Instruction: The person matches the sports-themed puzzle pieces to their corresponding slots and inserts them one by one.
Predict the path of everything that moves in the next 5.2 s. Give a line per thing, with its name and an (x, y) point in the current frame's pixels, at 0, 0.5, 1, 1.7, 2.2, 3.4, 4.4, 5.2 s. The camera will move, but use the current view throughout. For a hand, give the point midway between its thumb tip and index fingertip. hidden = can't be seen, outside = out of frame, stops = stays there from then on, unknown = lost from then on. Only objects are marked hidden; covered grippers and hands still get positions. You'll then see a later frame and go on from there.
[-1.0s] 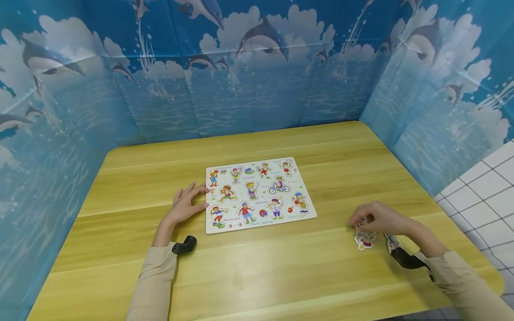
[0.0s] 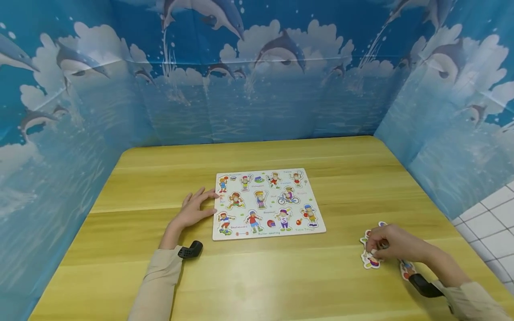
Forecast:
purple baseball player puzzle piece: (371, 257) (360, 252) (343, 238) (311, 223) (290, 218) (284, 219) stops
right hand: (377, 253) (368, 248) (354, 237) (325, 226) (303, 221) (291, 219) (306, 221) (354, 227)

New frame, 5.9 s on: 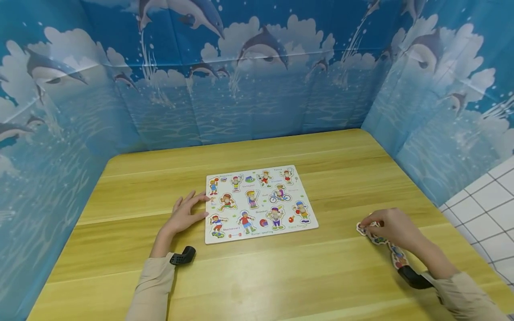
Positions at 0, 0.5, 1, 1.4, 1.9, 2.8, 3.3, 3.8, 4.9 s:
skateboarder puzzle piece: (372, 234) (372, 234) (372, 234) (368, 232) (354, 228) (315, 216) (299, 215) (286, 215) (265, 217)
right hand: (372, 227) (374, 228) (375, 230) (371, 228) (357, 222) (319, 211) (303, 209) (290, 209) (269, 211)

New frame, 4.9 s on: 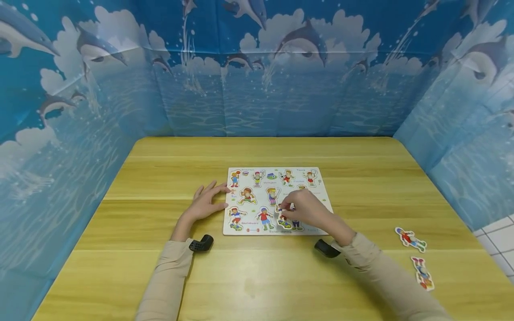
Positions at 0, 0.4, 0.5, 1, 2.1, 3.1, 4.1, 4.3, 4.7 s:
skateboarder puzzle piece: (284, 217) (278, 216) (275, 217) (266, 218) (243, 218) (236, 218) stops
right hand: (289, 211) (283, 212) (281, 213) (271, 213) (250, 213) (243, 213) (247, 213) (254, 213) (271, 214)

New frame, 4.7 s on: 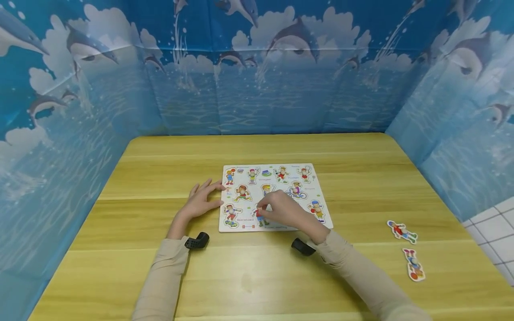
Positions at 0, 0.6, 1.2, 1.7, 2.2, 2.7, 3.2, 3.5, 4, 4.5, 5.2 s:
red-shirted roller skater puzzle piece: (402, 232) (402, 232) (402, 232) (402, 232) (402, 232) (402, 232) (402, 232) (402, 231) (402, 231) (393, 224) (378, 222)
right hand: (266, 210) (291, 210) (321, 212) (351, 217) (373, 221) (400, 229) (407, 231) (408, 232) (409, 232) (400, 226) (383, 223)

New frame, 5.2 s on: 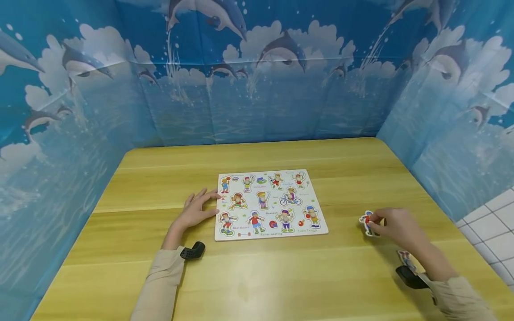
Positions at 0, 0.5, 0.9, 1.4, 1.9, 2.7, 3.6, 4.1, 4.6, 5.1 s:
red-shirted roller skater puzzle piece: (369, 223) (352, 220) (337, 215) (316, 214) (290, 216) (261, 220) (256, 222) stops
right hand: (376, 224) (361, 222) (346, 217) (325, 215) (298, 217) (271, 219) (263, 221) stops

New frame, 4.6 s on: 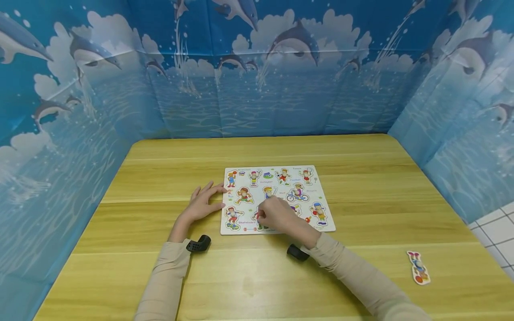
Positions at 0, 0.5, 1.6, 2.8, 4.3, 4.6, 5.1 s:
ping-pong player puzzle piece: (418, 267) (418, 267) (418, 267) (418, 267) (423, 268) (407, 257) (376, 232)
right hand: (270, 219) (273, 217) (294, 215) (378, 227) (428, 264) (416, 256) (388, 233)

